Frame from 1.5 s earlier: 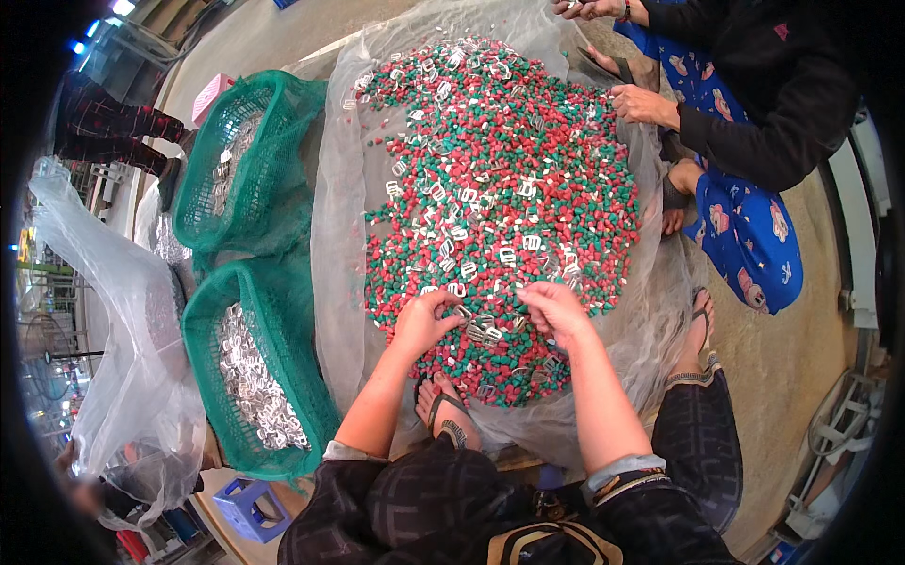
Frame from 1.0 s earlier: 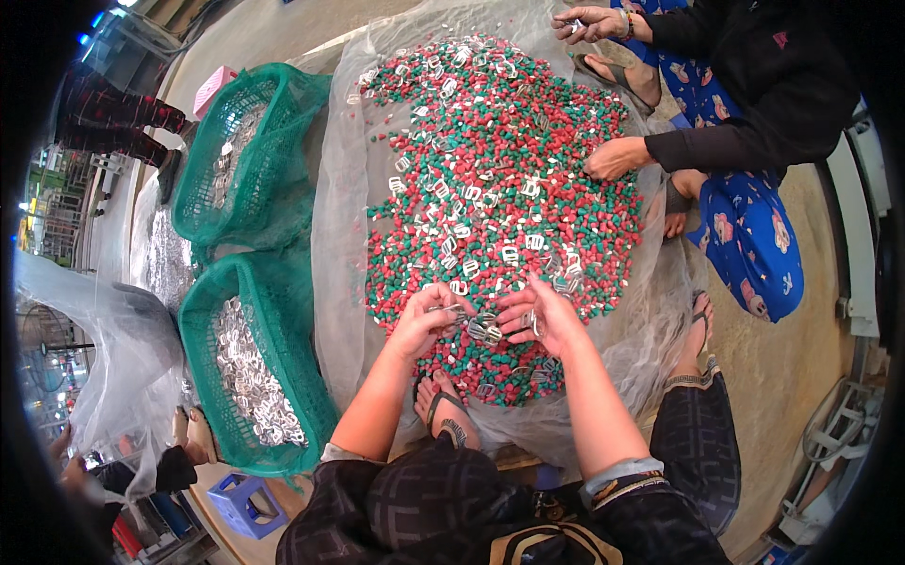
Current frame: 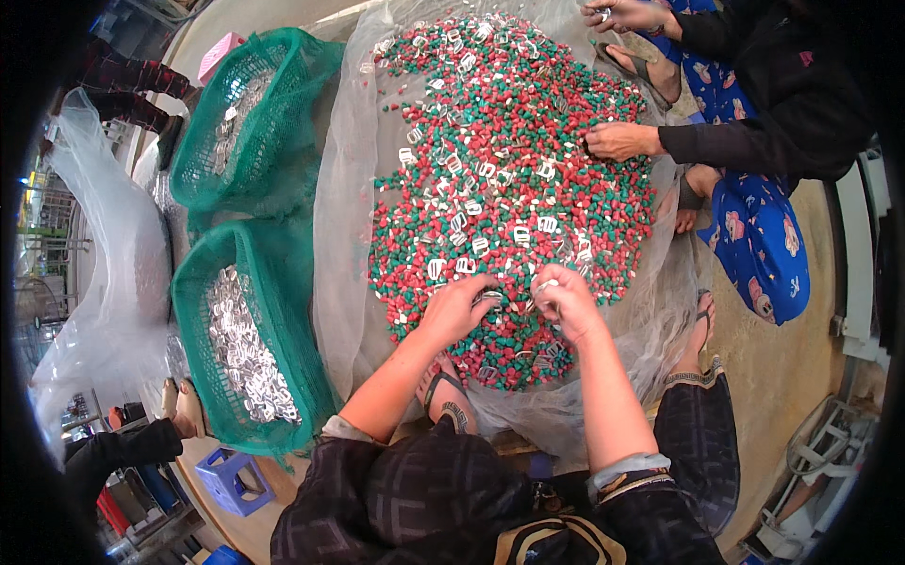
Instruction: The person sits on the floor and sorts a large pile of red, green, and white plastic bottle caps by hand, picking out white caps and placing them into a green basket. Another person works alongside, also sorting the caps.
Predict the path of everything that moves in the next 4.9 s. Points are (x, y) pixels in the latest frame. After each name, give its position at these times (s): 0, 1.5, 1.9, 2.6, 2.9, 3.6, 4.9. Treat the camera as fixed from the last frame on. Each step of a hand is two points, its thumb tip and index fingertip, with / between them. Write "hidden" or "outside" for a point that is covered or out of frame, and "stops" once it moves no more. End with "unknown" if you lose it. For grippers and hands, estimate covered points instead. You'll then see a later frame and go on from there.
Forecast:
bunch of silver metal buckles: (488, 297) (507, 338) (501, 335) (415, 269) (446, 328) (420, 296) hidden
silver metal buckle: hidden hidden hidden (569, 305) (510, 304) hidden hidden
left hand: (492, 301)/(492, 284) (532, 354)/(526, 343) (514, 345)/(511, 340) (436, 271)/(427, 266) (458, 311)/(459, 304) (414, 272)/(419, 262) (423, 287)/(414, 272)
right hand: (540, 293)/(544, 288) (544, 365)/(552, 360) (556, 325)/(561, 313) (572, 299)/(572, 302) (524, 304)/(514, 304) (515, 309)/(508, 299) (512, 361)/(517, 357)

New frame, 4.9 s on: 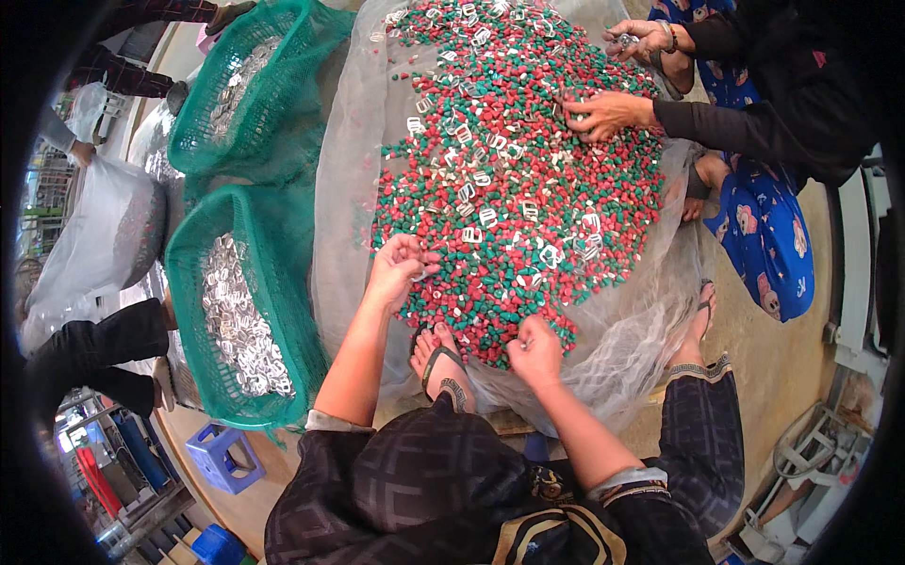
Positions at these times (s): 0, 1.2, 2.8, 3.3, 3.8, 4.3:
bunch of silver metal buckles: hidden (564, 319) (568, 328) (581, 329) (585, 337) (564, 324)
left hand: (429, 257)/(420, 242) (466, 214)/(489, 202) (524, 345)/(526, 330) (531, 324)/(528, 316) (531, 328)/(531, 317) (513, 271)/(541, 278)
right hand: (515, 339)/(520, 334) (563, 296)/(561, 286) (561, 333)/(566, 322) (583, 289)/(550, 307) (594, 297)/(560, 309) (585, 291)/(542, 289)

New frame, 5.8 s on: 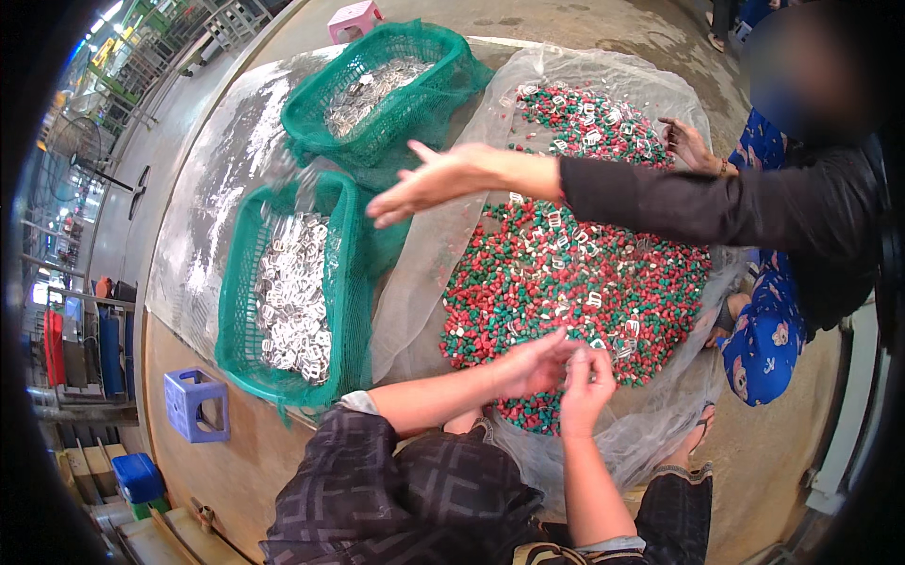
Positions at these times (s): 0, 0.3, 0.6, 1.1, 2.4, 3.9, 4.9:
bunch of silver metal buckles: (573, 367) (554, 364) (431, 279) hidden hidden hidden hidden
bunch of silver metal buckles: hidden hidden hidden hidden (527, 346) (511, 337) (530, 331)
left hand: (559, 322)/(582, 341) (555, 323)/(585, 342) (419, 250)/(425, 258) (490, 297)/(489, 293) (528, 341)/(527, 339) (520, 347)/(515, 337) (534, 341)/(544, 326)
right hand: (572, 352)/(571, 363) (558, 368)/(569, 352) (624, 358)/(625, 354) (578, 426)/(590, 422) (589, 410)/(594, 414) (538, 406)/(545, 405) (590, 383)/(587, 378)

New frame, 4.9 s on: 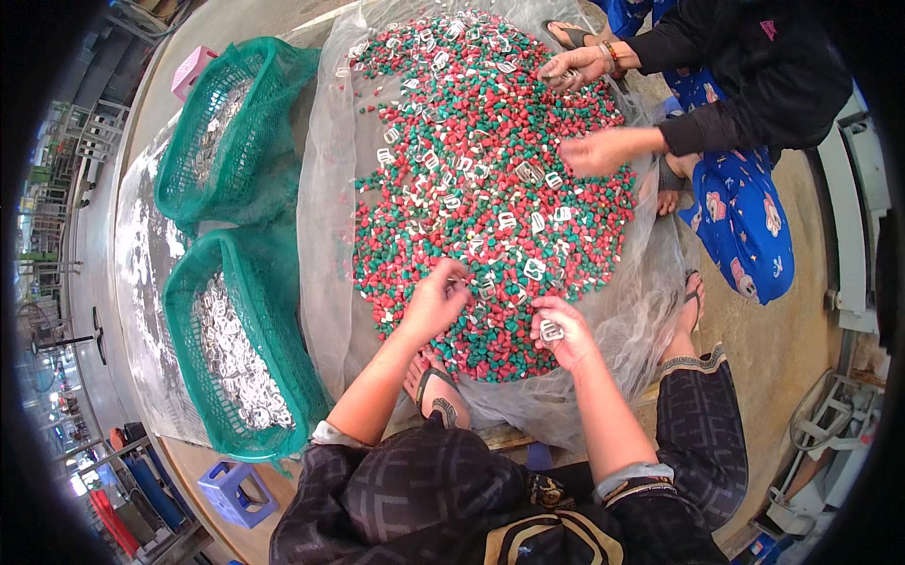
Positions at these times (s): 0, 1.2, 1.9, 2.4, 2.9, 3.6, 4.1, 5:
bunch of silver metal buckles: (550, 331) (544, 329) (537, 310) (544, 317) (557, 307) (550, 308) (550, 314) (566, 318)
bunch of silver metal buckles: (454, 285) (461, 299) (427, 290) (460, 294) hidden hidden hidden hidden
left hand: (463, 293)/(466, 274) (477, 308)/(474, 290) (450, 295)/(445, 292) (484, 301)/(469, 300) (501, 310)/(497, 299) (503, 293)/(491, 283) (529, 314)/(536, 290) (490, 313)/(488, 296)
right hand: (543, 310)/(539, 305) (540, 295)/(532, 304) (517, 303)/(519, 297) (534, 303)/(537, 301) (569, 285)/(550, 287) (569, 282)/(544, 287) (562, 289)/(545, 293) (573, 289)/(562, 295)

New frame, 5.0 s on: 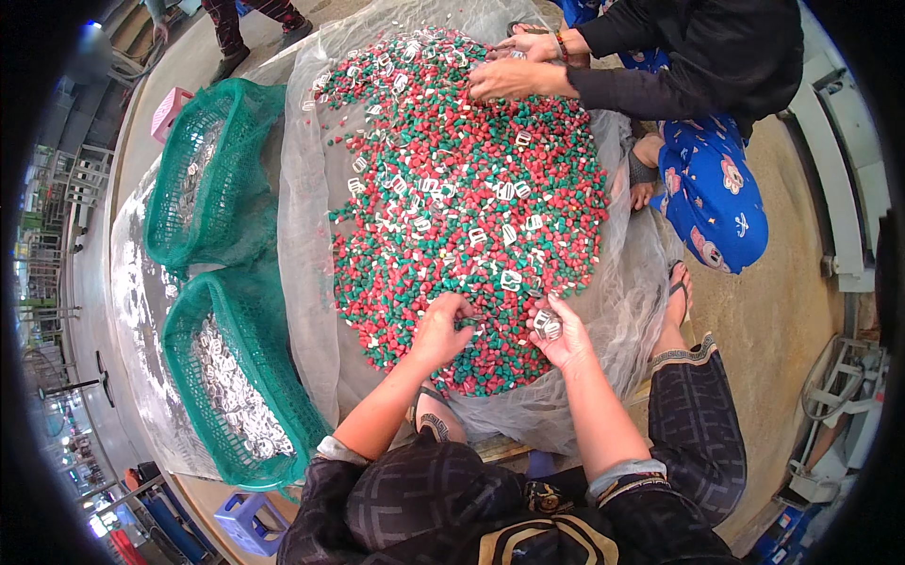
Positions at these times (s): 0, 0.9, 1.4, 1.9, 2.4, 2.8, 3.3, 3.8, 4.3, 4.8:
bunch of silver metal buckles: (547, 325) (549, 319) (554, 321) (542, 330) (522, 336) (512, 343) (525, 342) (521, 338) (485, 321) (408, 322)
left hand: (470, 329)/(466, 313) (464, 329)/(454, 290) (465, 335)/(473, 302) (459, 321)/(467, 295) (473, 328)/(480, 307) (456, 320)/(460, 300) (461, 312)/(462, 292) (467, 328)/(470, 315) (458, 306)/(467, 301) (385, 299)/(404, 293)
right hand: (551, 296)/(541, 302) (542, 305)/(546, 300) (549, 294)/(550, 296) (528, 301)/(534, 305) (504, 313)/(508, 313) (487, 321)/(488, 321) (512, 312)/(507, 320) (507, 310)/(503, 315) (503, 300)/(484, 298) (465, 328)/(464, 288)

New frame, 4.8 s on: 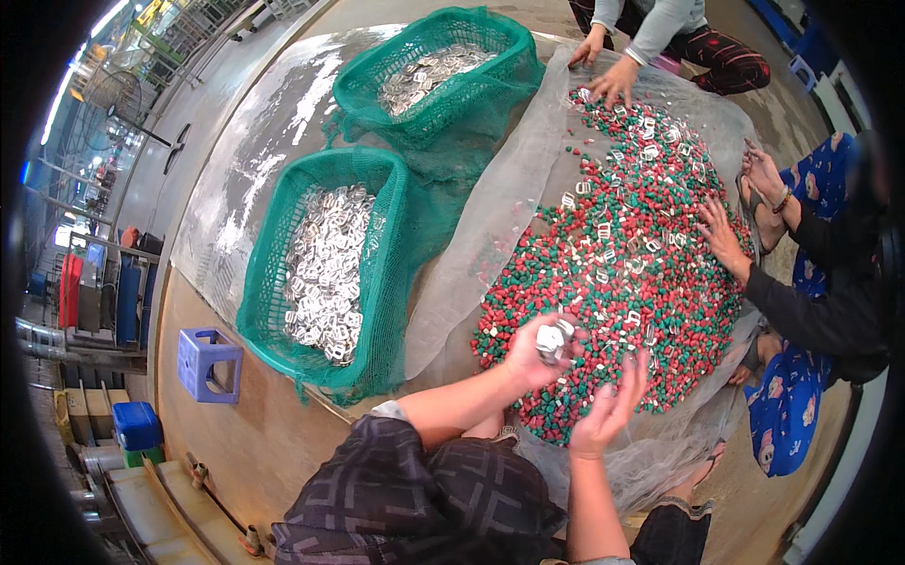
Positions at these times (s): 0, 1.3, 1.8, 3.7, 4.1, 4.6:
bunch of silver metal buckles: hidden hidden hidden (617, 414) (614, 417) (636, 410)
bunch of silver metal buckles: hidden hidden hidden (551, 345) (593, 290) (591, 306)
left hand: (549, 311)/(567, 318) (597, 344)/(610, 320) (554, 349)/(565, 335) (554, 362)/(565, 352) (597, 301)/(595, 286) (598, 289)/(606, 290)
right hand: (612, 384)/(628, 354) (623, 391)/(640, 385) (597, 385)/(607, 387) (626, 411)/(627, 414) (616, 397)/(620, 396) (644, 406)/(647, 395)

